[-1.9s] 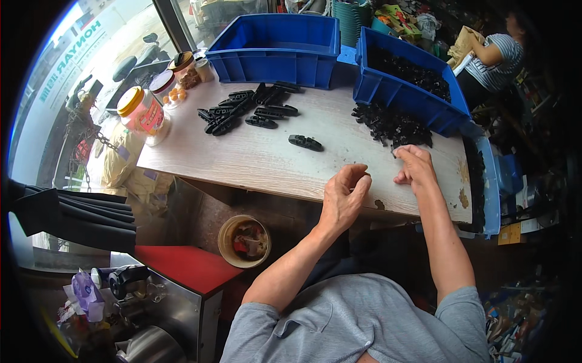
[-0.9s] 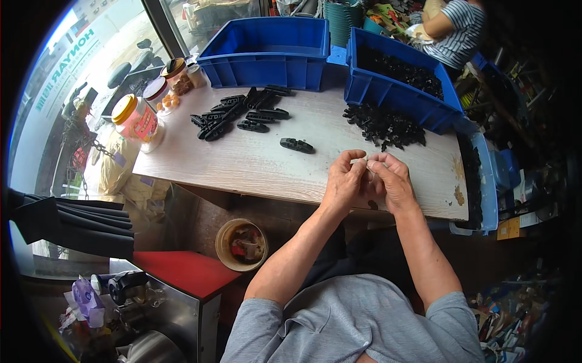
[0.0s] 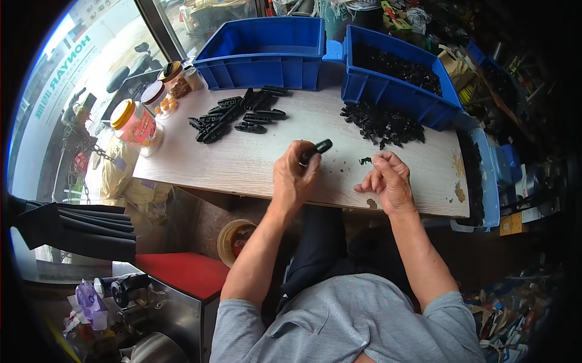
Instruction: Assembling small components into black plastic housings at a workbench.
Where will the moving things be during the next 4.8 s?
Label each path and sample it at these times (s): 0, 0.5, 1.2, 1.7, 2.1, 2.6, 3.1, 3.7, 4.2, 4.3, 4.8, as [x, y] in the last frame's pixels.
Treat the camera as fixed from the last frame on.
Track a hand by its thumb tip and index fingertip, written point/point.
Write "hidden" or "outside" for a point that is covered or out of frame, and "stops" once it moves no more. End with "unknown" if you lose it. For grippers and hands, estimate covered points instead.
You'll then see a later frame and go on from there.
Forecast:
black plastic housing: [316, 151] [353, 172] [353, 174] [378, 170] hidden hidden hidden hidden hidden hidden hidden
black plastic housing: [250, 128] [250, 128] [250, 128] [250, 128] [272, 133] [296, 145] [296, 145] [296, 145] [296, 145] [299, 145] [343, 161]
small black component: hidden hidden hidden hidden hidden [379, 145] [383, 148] [372, 157] [368, 170] [368, 168] [367, 157]
left hand: [314, 157]/[310, 147] [360, 177]/[358, 171] [348, 168]/[349, 169] [309, 151]/[307, 139] [269, 146]/[272, 127] [307, 164]/[304, 154] [363, 158]/[362, 157] [366, 157]/[366, 160] [333, 156]/[324, 143] [305, 147]/[295, 131] [346, 166]/[341, 157]
right hand: [375, 158]/[372, 159] [367, 164]/[366, 163] [359, 166]/[365, 179] [392, 161]/[393, 176] [454, 151]/[447, 158] [383, 144]/[386, 149] [388, 148]/[387, 155] [375, 163]/[374, 162] [375, 167]/[375, 166] [376, 165]/[375, 166] [377, 158]/[375, 156]

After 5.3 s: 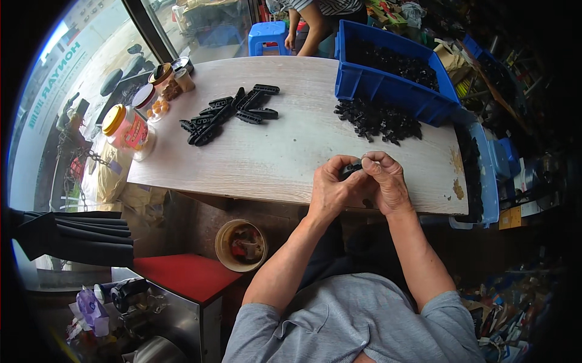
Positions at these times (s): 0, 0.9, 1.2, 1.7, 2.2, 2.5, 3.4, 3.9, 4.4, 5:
black plastic housing: [352, 170] [359, 174] [383, 166] hidden hidden hidden hidden hidden hidden hidden
black plastic housing: hidden hidden hidden [228, 132] [262, 137] [256, 138] [256, 139] [256, 139] [290, 145] [349, 171]
small black component: hidden hidden hidden hidden hidden [392, 139] [379, 157] [365, 166] [361, 159] hidden
left hand: [364, 172]/[359, 165] [353, 167]/[354, 168] [248, 140]/[238, 127] [229, 142]/[227, 131] [257, 144]/[258, 131] [255, 139]/[250, 124] [377, 153]/[376, 151] [354, 153]/[350, 155] [286, 151]/[281, 142] [356, 176]/[356, 169]
right hand: [367, 162]/[366, 158] [362, 164]/[365, 176] [396, 157]/[397, 175] [443, 148]/[440, 153] [396, 140]/[398, 140] [393, 141]/[395, 141] [381, 158]/[380, 161] [372, 165]/[372, 165] [370, 159]/[367, 158] [364, 165]/[362, 163]

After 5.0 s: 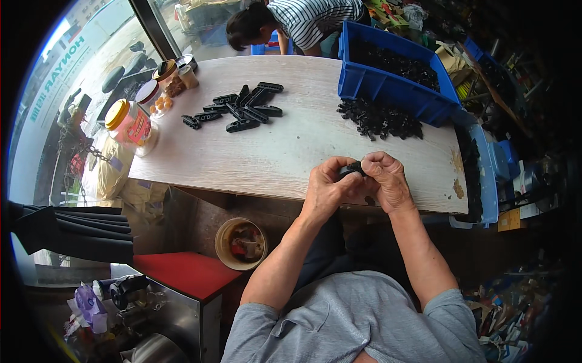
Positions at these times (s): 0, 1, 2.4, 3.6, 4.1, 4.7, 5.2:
black plastic housing: [351, 169] [366, 171] hidden hidden hidden hidden hidden
black plastic housing: [243, 125] [243, 125] [243, 125] [243, 125] [312, 148] [352, 167] [358, 169]
small black component: hidden hidden [375, 139] [363, 168] [363, 159] [361, 161] hidden
left hand: [358, 174]/[358, 167] [322, 152]/[314, 144] [352, 155]/[351, 149] [349, 157]/[343, 150] [312, 159]/[308, 150] [360, 171]/[356, 162] [356, 164]/[357, 165]
right hand: [366, 163]/[364, 161] [378, 163]/[382, 176] [377, 142]/[375, 145] [371, 161]/[371, 164] [373, 157]/[372, 159] [368, 161]/[367, 159] [365, 162]/[364, 160]

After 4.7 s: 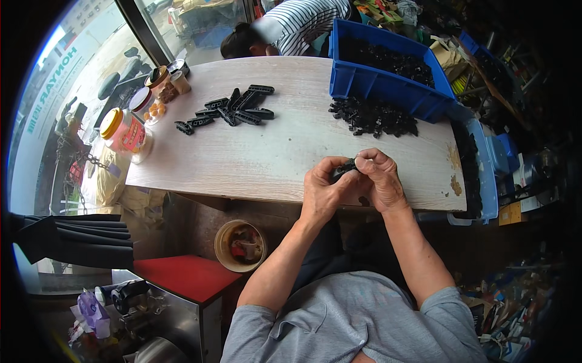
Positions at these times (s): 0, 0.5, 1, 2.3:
left hand: [353, 171]/[349, 163] [349, 164]/[350, 165] [345, 168]/[348, 168] [265, 145]/[261, 137]
right hand: [361, 161]/[360, 159] [358, 162]/[357, 160] [354, 165]/[358, 175] [444, 142]/[440, 148]

